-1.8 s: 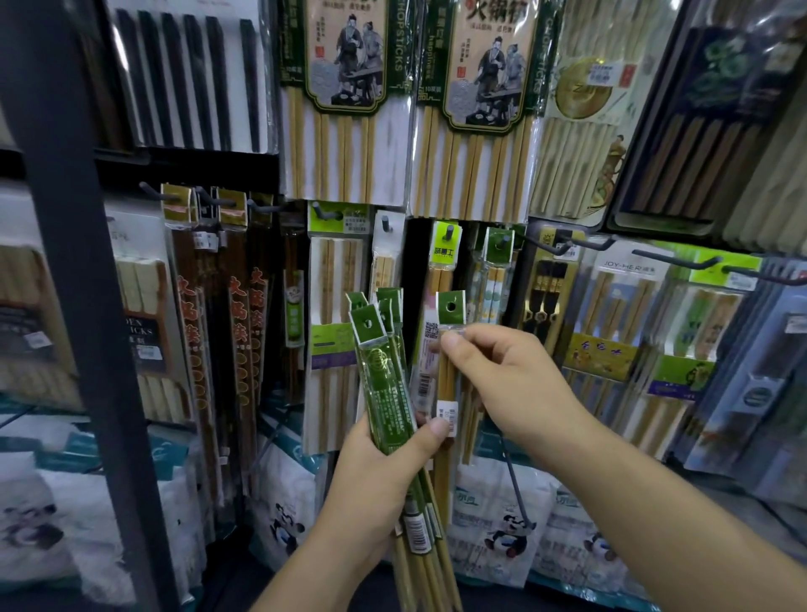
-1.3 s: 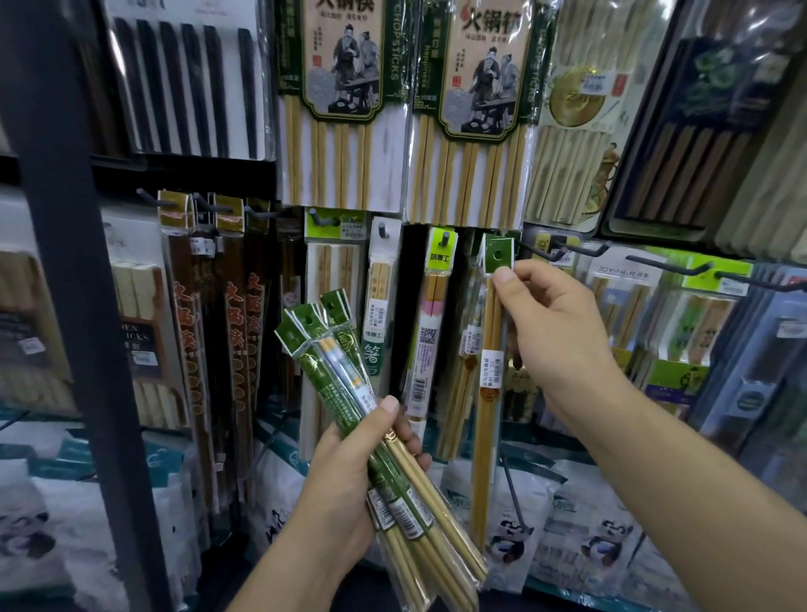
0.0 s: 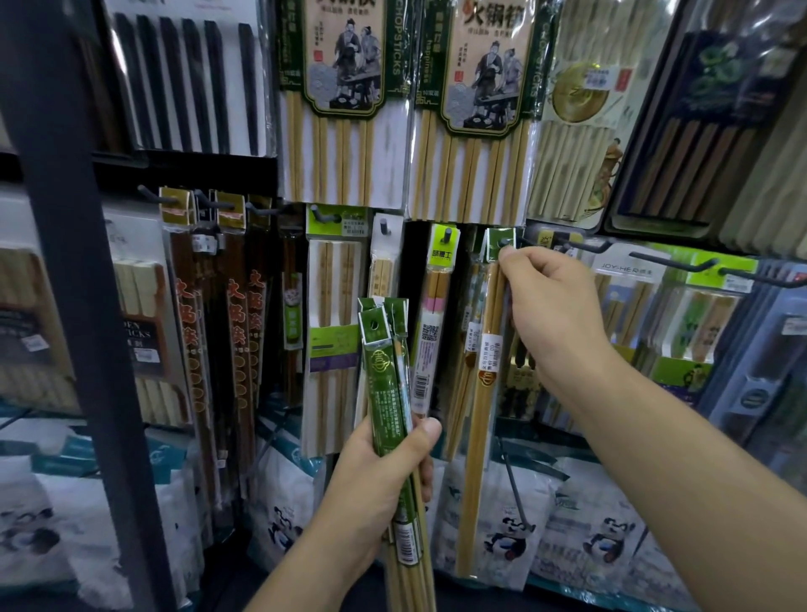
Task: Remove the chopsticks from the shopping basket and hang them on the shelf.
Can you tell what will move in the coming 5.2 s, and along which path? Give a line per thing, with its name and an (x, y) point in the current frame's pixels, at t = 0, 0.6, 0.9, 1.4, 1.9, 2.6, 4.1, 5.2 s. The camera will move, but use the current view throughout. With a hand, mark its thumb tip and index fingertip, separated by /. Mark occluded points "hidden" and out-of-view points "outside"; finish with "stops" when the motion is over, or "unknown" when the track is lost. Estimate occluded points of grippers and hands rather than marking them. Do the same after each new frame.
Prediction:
bunch of green chopstick packs: (398, 461) (391, 437) (399, 421) (412, 421) (421, 403) (431, 401) (440, 397) (420, 395)
brown chopstick pack with green tab: (484, 397) (469, 352) (469, 352) hidden hidden hidden hidden hidden
green chopstick pack: hidden (391, 441) (401, 424) (424, 429) (480, 389) (497, 387) hidden hidden
green chopstick pack: hidden hidden hidden hidden hidden hidden (465, 403) (480, 379)
blue-patterned chopstick pack: hidden hidden hidden hidden hidden hidden (453, 410) (433, 405)
left hand: (437, 427)/(424, 424) (432, 400)/(419, 405) (449, 391)/(428, 372) (424, 366)/(443, 363) (436, 354)/(449, 377) (447, 350)/(450, 373) (486, 369)/(471, 353) (447, 353)/(442, 369)
right hand: (508, 243)/(498, 286) (440, 313)/(447, 334) (395, 349)/(410, 345) (423, 334)/(428, 333) (476, 298)/(474, 283) (504, 245)/(505, 289) (482, 269)/(475, 298) (507, 248)/(506, 286)

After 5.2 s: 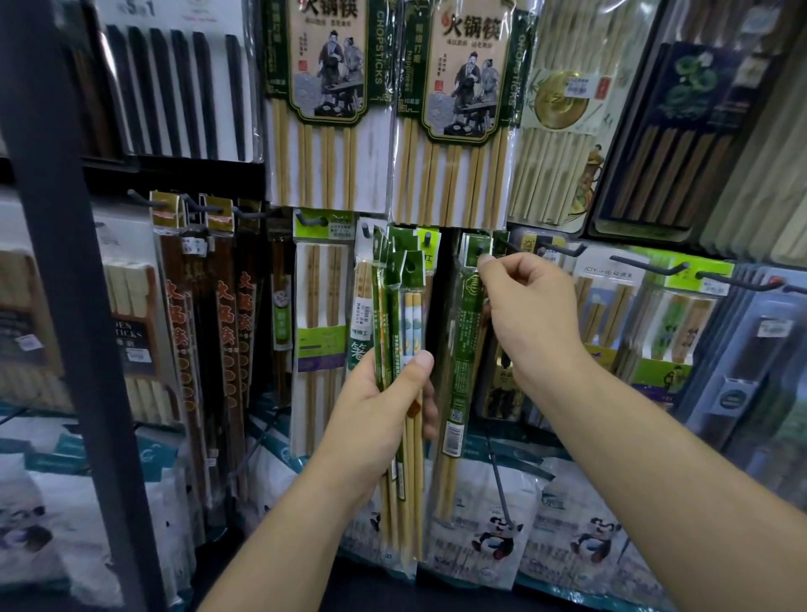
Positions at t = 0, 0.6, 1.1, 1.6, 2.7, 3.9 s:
bunch of green chopstick packs: (400, 394) (407, 403) (391, 401) (395, 409) (381, 397) (395, 409)
green chopstick pack: (462, 379) (456, 364) (451, 350) hidden hidden hidden
blue-patterned chopstick pack: (412, 404) (449, 409) (471, 388) (465, 365) hidden hidden
green chopstick pack: hidden hidden hidden (405, 397) (454, 374) hidden
green chopstick pack: hidden hidden hidden hidden (395, 380) (450, 384)
left hand: (426, 353)/(423, 369) (443, 364)/(444, 364) (418, 354)/(414, 372) (414, 346)/(416, 371) (398, 351)/(404, 358) (427, 364)/(442, 366)
right hand: (486, 252)/(486, 288) (459, 279)/(457, 316) (488, 249)/(485, 293) (494, 269)/(499, 305) (490, 251)/(481, 282) (486, 252)/(477, 288)

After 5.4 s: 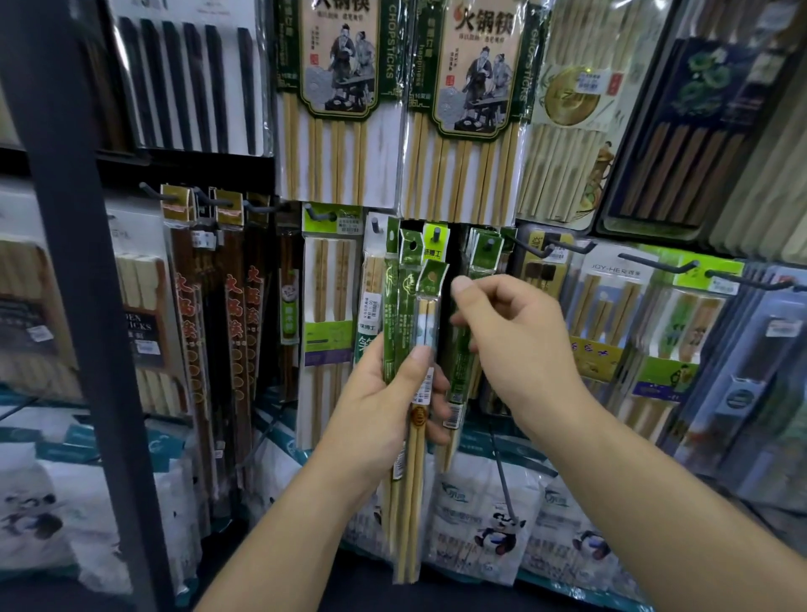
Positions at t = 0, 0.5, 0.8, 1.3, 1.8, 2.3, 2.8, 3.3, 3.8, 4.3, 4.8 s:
blue-patterned chopstick pack: (419, 416) (421, 420) (446, 387) (468, 375) (475, 367) (462, 364) hidden hidden hidden hidden hidden
green chopstick pack: hidden hidden (401, 399) (392, 406) (393, 405) (414, 415) (443, 400) (449, 379) (462, 353) (475, 353) hidden
green chopstick pack: hidden hidden hidden hidden hidden hidden hidden hidden hidden (428, 398) (459, 380)
left hand: (431, 346)/(433, 331) (440, 347)/(444, 352) (421, 349)/(435, 366) (408, 347)/(422, 366) (412, 348)/(424, 365) (435, 356)/(442, 373) (445, 362)/(457, 361) (440, 364)/(454, 378) (409, 349)/(433, 354) (436, 352)/(464, 372) (457, 376)/(462, 355)
right hand: (461, 275)/(452, 303) (459, 271)/(445, 297) (503, 242)/(494, 285) (506, 237)/(508, 283) (504, 238)/(511, 285) (470, 266)/(460, 301) (483, 253)/(469, 274) (507, 233)/(495, 272) (499, 251)/(510, 294) (472, 261)/(463, 288) (499, 244)/(496, 286)

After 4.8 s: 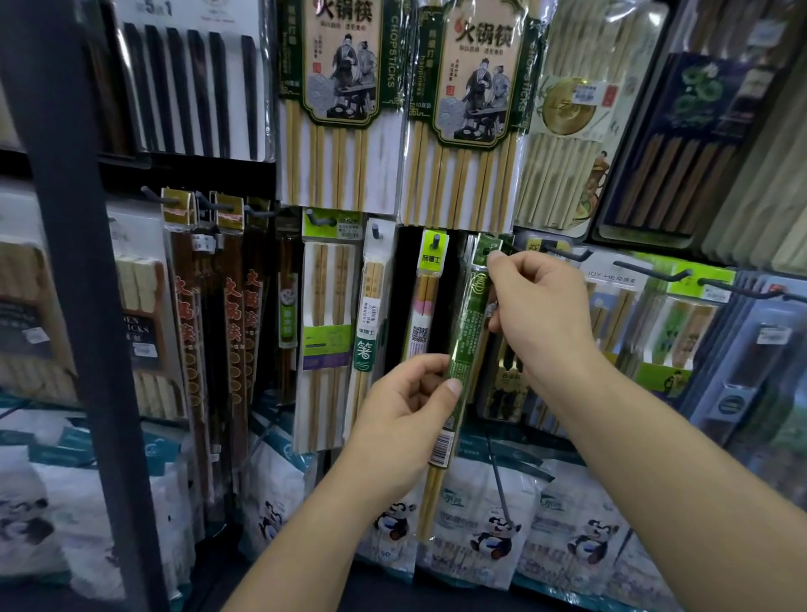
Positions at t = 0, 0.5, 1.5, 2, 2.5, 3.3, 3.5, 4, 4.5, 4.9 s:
green chopstick pack: (456, 385) (459, 389) (456, 357) (456, 351) (457, 348) (449, 367) hidden hidden hidden hidden
left hand: (455, 381)/(460, 361) (456, 381)/(458, 351) (498, 291)/(463, 272) (484, 269)/(459, 265) (470, 295)/(451, 289) outside outside outside outside outside
right hand: (498, 251)/(494, 292) (503, 248)/(502, 289) (496, 299)/(488, 277) (482, 291)/(464, 281) (483, 306)/(465, 297) outside outside outside outside outside

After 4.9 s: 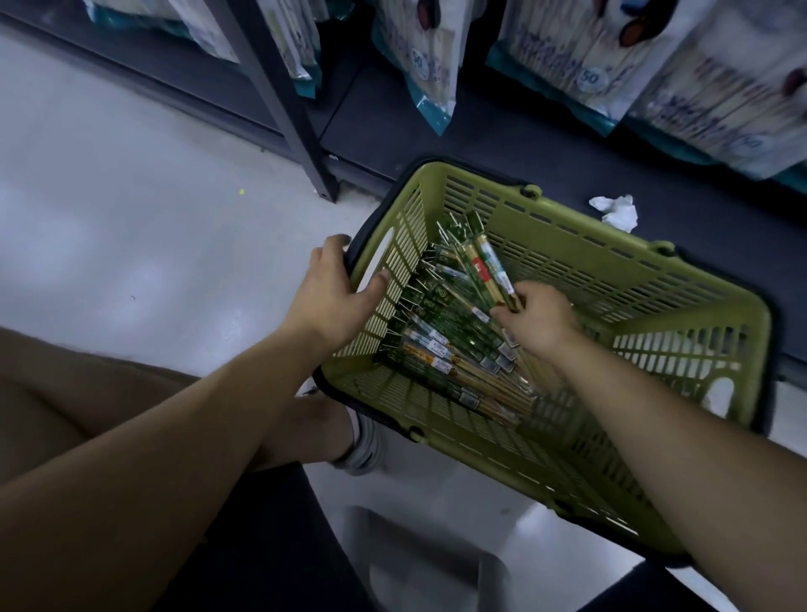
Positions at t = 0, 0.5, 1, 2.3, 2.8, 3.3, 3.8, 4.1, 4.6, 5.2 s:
bunch of assorted chopstick packs: (504, 297) (414, 287) (400, 280) (369, 255) (400, 268) (396, 269) (351, 247) (353, 250) (356, 252) (459, 229)
orange-patterned chopstick pack: hidden hidden hidden hidden hidden hidden (445, 371) (453, 381) (463, 378) (513, 222)
left hand: (385, 271)/(355, 248) (431, 252)/(433, 256) (416, 248)/(416, 255) (408, 230)/(386, 237) (437, 234)/(422, 233) (431, 240)/(435, 262) (393, 210)/(369, 232) (392, 217)/(366, 233) (393, 218)/(370, 235) (511, 175)/(487, 166)
right hand: (492, 309)/(501, 308) (410, 306)/(412, 300) (425, 271)/(431, 272) (483, 341)/(490, 326) (423, 259)/(428, 265) (427, 276)/(408, 264) (452, 373)/(456, 357) (447, 394)/(455, 375) (459, 387)/(465, 385) (476, 243)/(509, 256)

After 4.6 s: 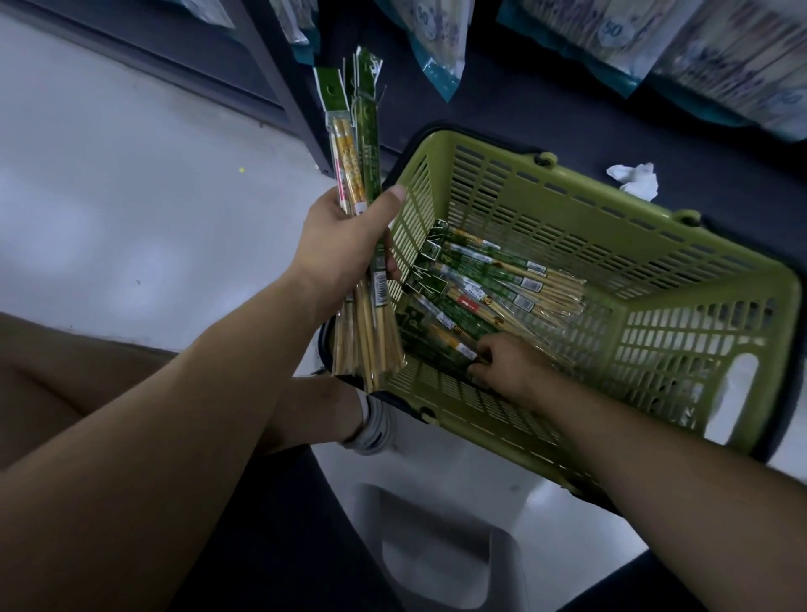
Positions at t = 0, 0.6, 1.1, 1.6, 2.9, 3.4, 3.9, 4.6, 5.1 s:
bunch of assorted chopstick packs: (362, 227) (472, 197) hidden hidden hidden hidden hidden hidden hidden
orange-patterned chopstick pack: (473, 357) (533, 188) hidden hidden hidden hidden hidden hidden hidden
left hand: (400, 191)/(376, 209) (532, 134)/(502, 127) unknown
right hand: (468, 366)/(475, 365) (491, 212)/(528, 226) unknown

